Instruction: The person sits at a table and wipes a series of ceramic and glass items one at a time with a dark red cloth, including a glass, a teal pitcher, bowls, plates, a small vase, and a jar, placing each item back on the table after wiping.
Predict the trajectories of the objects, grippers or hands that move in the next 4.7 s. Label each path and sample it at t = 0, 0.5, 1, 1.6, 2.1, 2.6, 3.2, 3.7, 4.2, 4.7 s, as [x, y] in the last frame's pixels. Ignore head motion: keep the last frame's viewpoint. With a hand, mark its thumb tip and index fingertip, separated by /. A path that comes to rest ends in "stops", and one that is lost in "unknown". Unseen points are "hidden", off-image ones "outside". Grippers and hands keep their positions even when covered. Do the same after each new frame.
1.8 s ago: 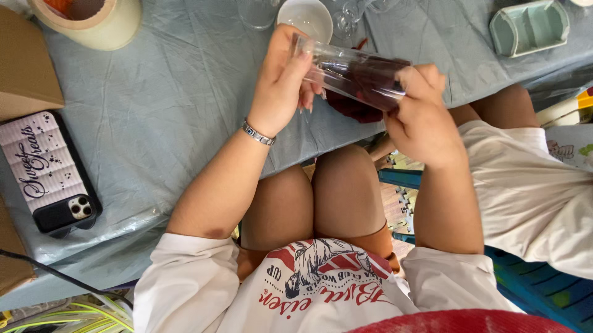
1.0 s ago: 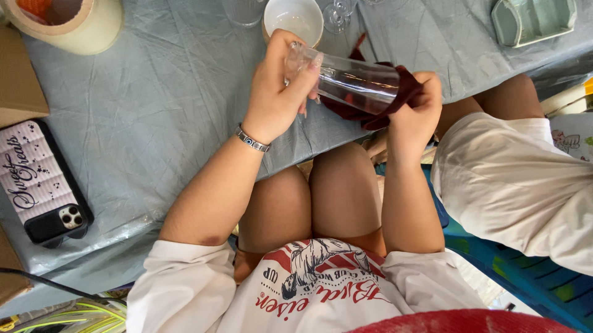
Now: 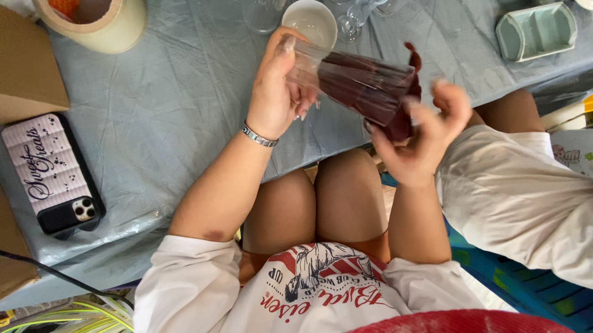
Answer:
tall clear drinking glass: [348, 77] [353, 85] [357, 95] [339, 105] [329, 76] [335, 98] [316, 86] [387, 90] [441, 27] [386, 36]
dark red cloth: [375, 93] [382, 101] [367, 102] [351, 115] [486, 109] [350, 108] [347, 117] [357, 105] stops
left hand: [285, 41]/[304, 44] [308, 61]/[311, 52] [325, 68]/[321, 61] [301, 73]/[303, 62] [297, 60]/[289, 43] [343, 105]/[324, 79] [301, 79]/[284, 59] [344, 89]/[345, 71] [358, 129]/[347, 109] [345, 111]/[329, 105]
right hand: [378, 128]/[413, 109] [408, 148]/[406, 110] [379, 155]/[385, 149] [380, 146]/[380, 128] [528, 147]/[515, 103] [376, 65]/[361, 80] [358, 65]/[380, 48] [364, 115]/[410, 65] [403, 41]/[449, 12] [362, 59]/[385, 31]

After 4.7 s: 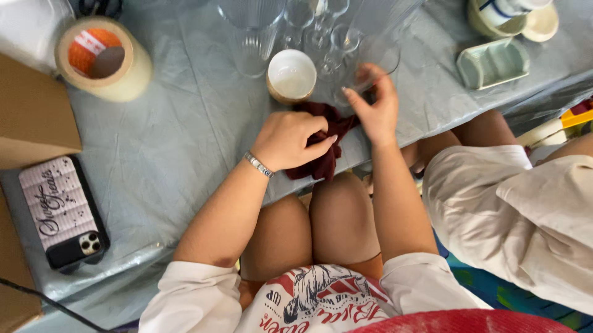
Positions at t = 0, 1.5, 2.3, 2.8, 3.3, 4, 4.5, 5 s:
dark red cloth: [322, 143] [322, 143] [310, 142] [394, 110] [338, 129] [372, 140] [333, 140] [377, 125]
small clear stemmed glass: hidden hidden [297, 85] [291, 98] [312, 133] [327, 157] hidden hidden
left hand: [332, 140]/[318, 135] [322, 132]/[319, 112] [253, 78]/[261, 82] [258, 87]/[258, 82] [304, 120]/[298, 113] [315, 135]/[311, 141] [313, 152]/[303, 176] [343, 155]/[337, 106]
right hand: [345, 92]/[364, 68] outside [304, 152]/[326, 119] [393, 133]/[403, 108] [344, 137]/[355, 115] [373, 155]/[379, 122] [353, 121]/[353, 105] [374, 136]/[402, 126]

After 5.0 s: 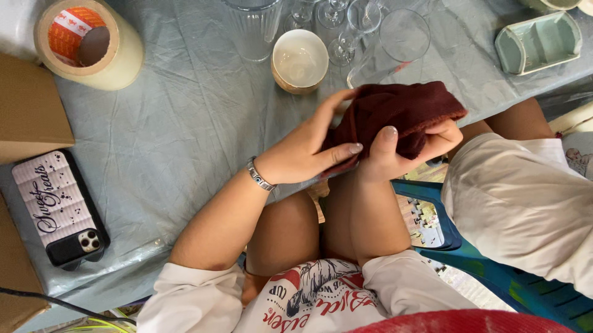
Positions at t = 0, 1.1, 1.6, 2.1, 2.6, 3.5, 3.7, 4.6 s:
dark red cloth: [394, 118] [332, 126] [375, 109] [369, 136] [361, 150] [329, 117] [356, 108] [380, 116]
small clear stemmed glass: hidden hidden hidden [327, 175] hidden hidden hidden [325, 110]
left hand: [354, 152]/[349, 96] [311, 120]/[307, 118] [349, 138]/[348, 113] [247, 113]/[319, 159] [346, 185]/[371, 105] [315, 91]/[317, 98] [349, 109]/[331, 83] [291, 83]/[280, 61]
right hand: [389, 131]/[423, 119] [329, 161]/[332, 129] [382, 105]/[384, 88] [491, 17]/[459, 19] [377, 150]/[399, 120] [334, 134]/[349, 113] [383, 128]/[388, 104] [424, 118]/[421, 109]

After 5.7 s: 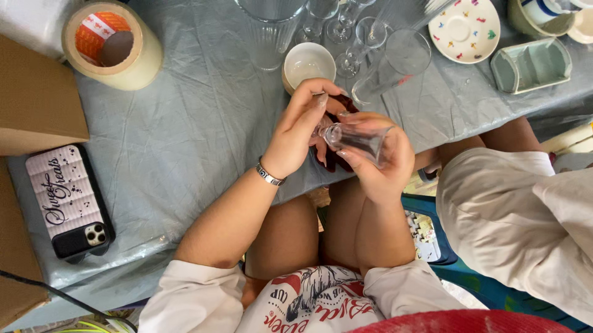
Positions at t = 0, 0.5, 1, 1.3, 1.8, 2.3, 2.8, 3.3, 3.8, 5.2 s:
dark red cloth: [334, 134] [334, 134] [334, 134] [334, 134] [334, 134] [334, 134] [334, 134] [336, 159] [342, 187] [471, 248]
small clear stemmed glass: [350, 140] [440, 74] [410, 63] [414, 63] [414, 63] [414, 63] [414, 63] [414, 63] [414, 63] hidden
teal ceramic pitcher: hidden hidden hidden hidden hidden hidden [345, 106] [306, 109] [321, 114] [395, 173]
left hand: [320, 101]/[336, 91] [347, 131]/[342, 125] [340, 145]/[338, 112] [339, 142]/[337, 117] [343, 146]/[344, 124] [344, 137]/[347, 110] [287, 104]/[325, 71] [255, 77]/[284, 55] [278, 81]/[299, 59] [365, 162]/[372, 155]
right hand: [344, 153]/[367, 127] [441, 77]/[472, 58] [389, 87]/[407, 56] [448, 74]/[481, 41] unknown

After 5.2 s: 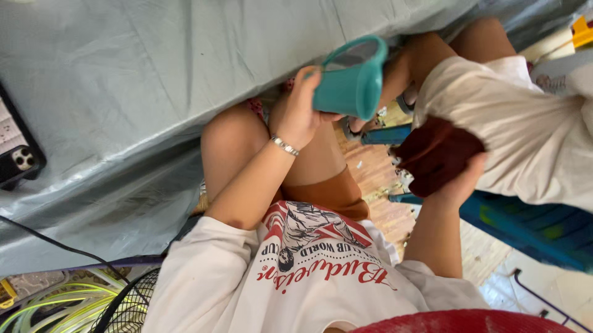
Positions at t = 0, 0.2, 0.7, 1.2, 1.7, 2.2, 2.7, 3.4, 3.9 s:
dark red cloth: [437, 155] [409, 94] [329, 176] [370, 148] [352, 97] [306, 78] [357, 71] [378, 61] [329, 119]
teal ceramic pitcher: [350, 85] [321, 94] [311, 131] [325, 113] [286, 84] [265, 109] [308, 90] [289, 95] [268, 93]
left hand: [317, 76]/[325, 70] [283, 79]/[298, 69] [284, 117]/[280, 94] [291, 111]/[281, 86] [268, 98]/[247, 84] [289, 111]/[260, 90] [290, 106]/[279, 78] [250, 100]/[257, 97] [230, 104]/[236, 98]
right hand: [476, 156]/[453, 130] [446, 140]/[447, 88] [310, 191]/[293, 128] [332, 141]/[357, 100] [336, 149]/[345, 122] [285, 130]/[320, 106] [344, 114]/[378, 62] [381, 69]/[385, 53] [344, 113]/[351, 95]

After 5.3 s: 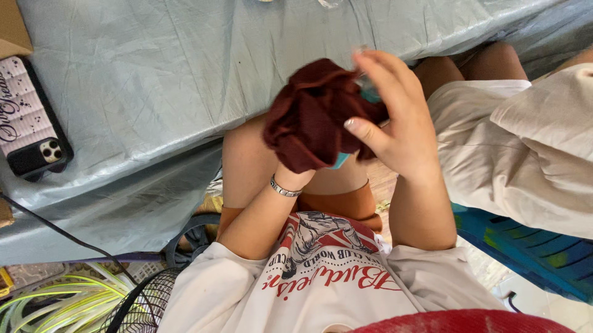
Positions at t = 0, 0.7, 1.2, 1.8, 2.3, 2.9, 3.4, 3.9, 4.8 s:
dark red cloth: [317, 116] [298, 129] [386, 85] [367, 135] [371, 168] [367, 148] [358, 124] [344, 132] [298, 61]
teal ceramic pitcher: [345, 130] [309, 92] [403, 55] [387, 115] [375, 140] [366, 122] [348, 87] [308, 108] [196, 31]
left hand: [318, 117]/[321, 85] [334, 128]/[314, 93] [312, 126]/[290, 87] [361, 142]/[342, 93] [327, 141]/[319, 123] [349, 163]/[324, 95] [338, 144]/[330, 121] [293, 120]/[275, 62] [211, 50]/[170, 41]
right hand: [348, 120]/[356, 70] [365, 118]/[383, 85] [372, 104]/[396, 81] [348, 130]/[367, 106] [352, 141]/[355, 129] [395, 152]/[386, 142] [395, 101]/[372, 107] [368, 84]/[352, 84] [322, 2]/outside

